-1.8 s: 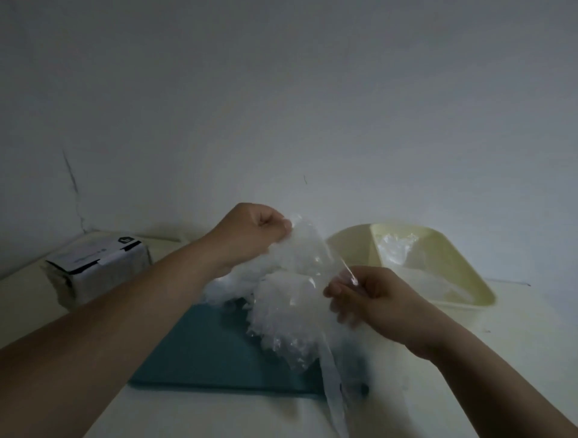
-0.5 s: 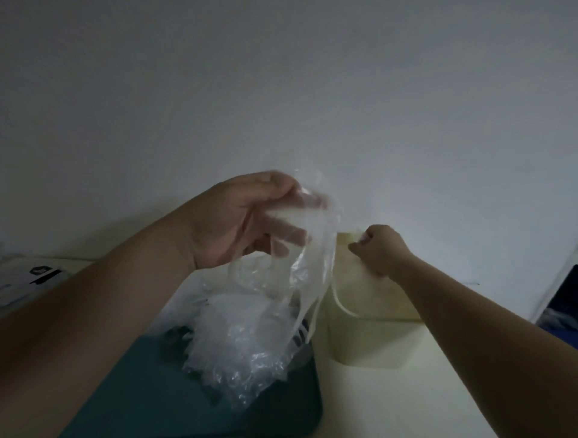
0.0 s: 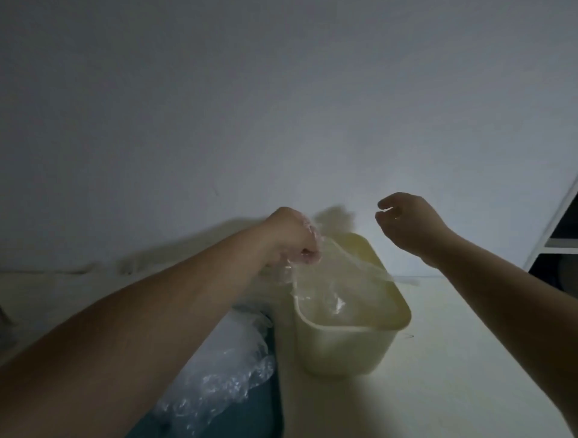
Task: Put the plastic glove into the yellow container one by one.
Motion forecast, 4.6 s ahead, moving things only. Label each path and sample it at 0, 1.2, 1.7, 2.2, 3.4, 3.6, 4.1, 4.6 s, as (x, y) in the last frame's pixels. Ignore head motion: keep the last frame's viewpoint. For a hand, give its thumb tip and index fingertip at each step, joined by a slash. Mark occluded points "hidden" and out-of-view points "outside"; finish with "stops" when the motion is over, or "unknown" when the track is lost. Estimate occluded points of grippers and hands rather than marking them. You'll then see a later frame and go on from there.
clear plastic glove: (339, 275) (319, 290) hidden hidden hidden hidden hidden hidden
clear plastic glove: hidden (201, 336) (196, 304) (213, 299) (222, 303) (225, 301) (255, 275) (256, 224)
left hand: (313, 253)/(317, 243) (197, 309)/(185, 330) (190, 249)/(200, 273) (194, 268)/(196, 267) (168, 250)/(143, 275) (186, 214)/(182, 246) (189, 266)/(178, 270) (219, 201)/(249, 207)
right hand: (378, 214)/(377, 207) (197, 280)/(191, 283) (207, 267)/(216, 258) (216, 277)/(221, 271) (246, 276)/(236, 282) (235, 276)/(234, 282) (287, 230)/(283, 240) (330, 245)/(332, 251)

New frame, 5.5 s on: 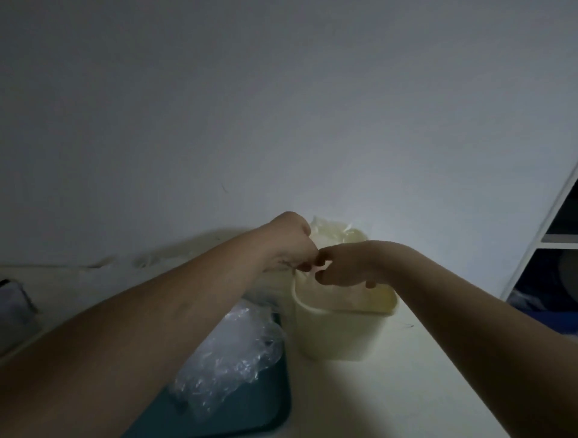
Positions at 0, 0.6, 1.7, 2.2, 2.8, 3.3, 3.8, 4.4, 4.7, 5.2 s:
clear plastic glove: (336, 253) (330, 286) hidden hidden hidden hidden hidden hidden hidden hidden
clear plastic glove: hidden hidden (152, 320) (176, 360) (232, 381) (168, 327) (197, 334) (254, 235) (321, 242) (342, 265)
left hand: (319, 263)/(312, 244) (228, 336)/(222, 304) (177, 240)/(184, 241) (204, 292)/(203, 300) (207, 334)/(197, 337) (171, 243)/(173, 262) (165, 221)/(218, 265) (223, 209)/(233, 223) (300, 210)/(303, 214) (326, 254)/(314, 248)
right hand: (315, 272)/(310, 257) (307, 266)/(316, 264) (226, 244)/(222, 235) (241, 227)/(238, 262) (235, 310)/(256, 339) (218, 294)/(217, 296) (253, 276)/(265, 305) (327, 244)/(328, 255) (323, 244)/(348, 224) (328, 269)/(322, 252)

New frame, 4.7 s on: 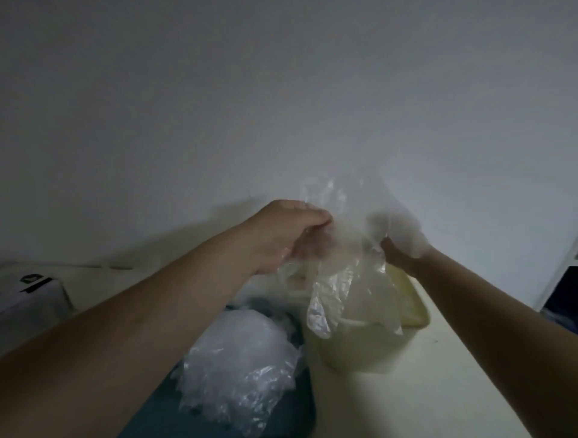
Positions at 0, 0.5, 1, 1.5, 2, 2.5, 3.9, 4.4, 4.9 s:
clear plastic glove: (352, 253) (371, 277) (348, 279) (348, 279) (348, 279) hidden hidden hidden hidden
clear plastic glove: hidden hidden hidden (229, 336) (222, 297) (231, 268) (232, 285) (206, 282) (241, 319)
left hand: (329, 220)/(331, 224) (350, 265)/(339, 257) (270, 316)/(258, 311) (214, 294)/(222, 307) (219, 237)/(218, 264) (211, 253)/(214, 258) (208, 267)/(207, 270) (157, 232)/(168, 245) (228, 276)/(244, 295)
right hand: (348, 254)/(371, 234) (354, 279)/(347, 262) (338, 305)/(334, 287) (240, 285)/(240, 267) (240, 262)/(237, 266) (268, 246)/(263, 253) (254, 258)/(247, 262) (254, 273)/(265, 288) (246, 260)/(243, 264)

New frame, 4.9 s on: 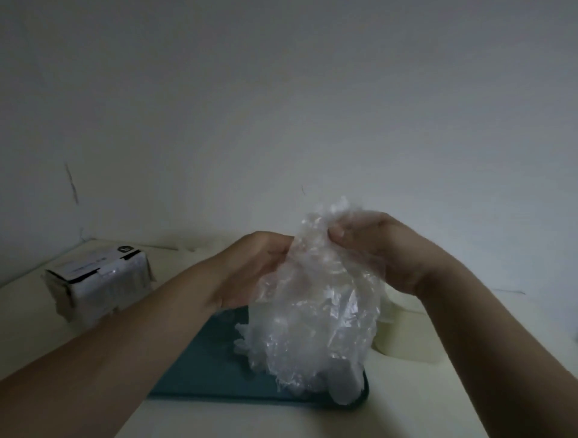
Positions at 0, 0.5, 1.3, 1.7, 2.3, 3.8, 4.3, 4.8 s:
clear plastic glove: (325, 284) (344, 270) (374, 256) (358, 247) (414, 264) (408, 276) (408, 276) hidden
clear plastic glove: hidden hidden hidden hidden hidden (285, 302) (281, 298) (298, 260)
left hand: (306, 252)/(320, 268) (303, 242)/(304, 245) (304, 235)/(307, 240) (338, 224)/(343, 223) (393, 232)/(398, 245) (267, 283)/(261, 299) (268, 283)/(265, 286) (267, 237)/(276, 245)
right hand: (327, 237)/(318, 243) (364, 244)/(363, 258) (417, 234)/(415, 243) (406, 251)/(423, 255) (445, 193)/(434, 191) (282, 325)/(283, 317) (292, 271)/(293, 275) (287, 281)/(307, 208)

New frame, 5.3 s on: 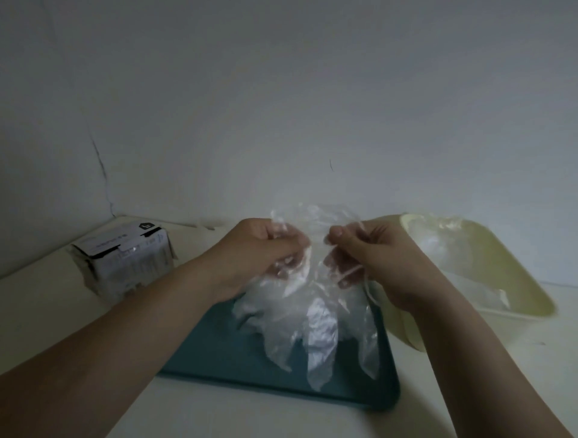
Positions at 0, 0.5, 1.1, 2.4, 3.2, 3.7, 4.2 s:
clear plastic glove: (318, 289) (336, 290) (316, 290) (326, 282) (416, 193) (463, 246) (475, 256)
left hand: (306, 233)/(306, 244) (290, 270)/(295, 273) (289, 231)/(300, 230) (294, 230)/(300, 237) (366, 150)/(386, 158) (419, 221)/(422, 221) (443, 237)/(441, 224)
right hand: (336, 228)/(331, 246) (344, 240)/(349, 257) (333, 237)/(322, 239) (360, 241)/(367, 253) (498, 179)/(491, 192) (472, 220)/(494, 193) (439, 266)/(433, 238)

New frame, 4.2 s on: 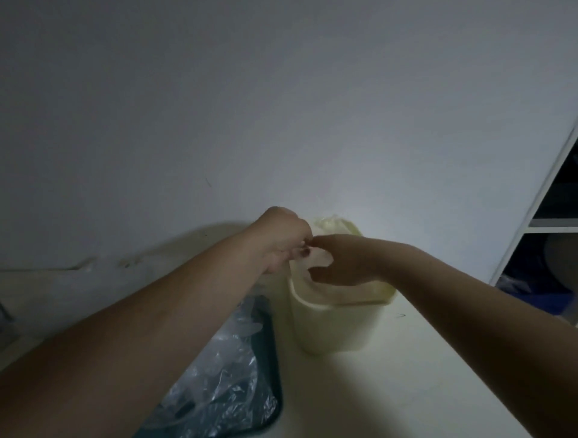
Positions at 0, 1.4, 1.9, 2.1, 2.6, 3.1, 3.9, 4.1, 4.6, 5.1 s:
clear plastic glove: (330, 257) (305, 263) (305, 263) hidden hidden hidden hidden hidden hidden hidden
clear plastic glove: hidden (202, 330) (144, 271) (150, 285) (161, 248) (139, 314) (175, 314) (155, 310) (164, 342) (168, 348)
left hand: (309, 242)/(308, 229) (194, 293)/(190, 306) (109, 219)/(128, 221) (134, 243)/(155, 254) (114, 245)/(120, 252) (135, 262)/(140, 282) (139, 261)/(143, 261) (100, 242)/(105, 235) (142, 254)/(138, 242) (152, 272)/(152, 261)
right hand: (307, 270)/(305, 243) (198, 283)/(198, 282) (151, 256)/(190, 214) (155, 271)/(154, 260) (204, 248)/(204, 253) (119, 286)/(135, 239) (174, 275)/(176, 283) (165, 279)/(166, 284) (166, 285)/(161, 288) (133, 300)/(124, 302)

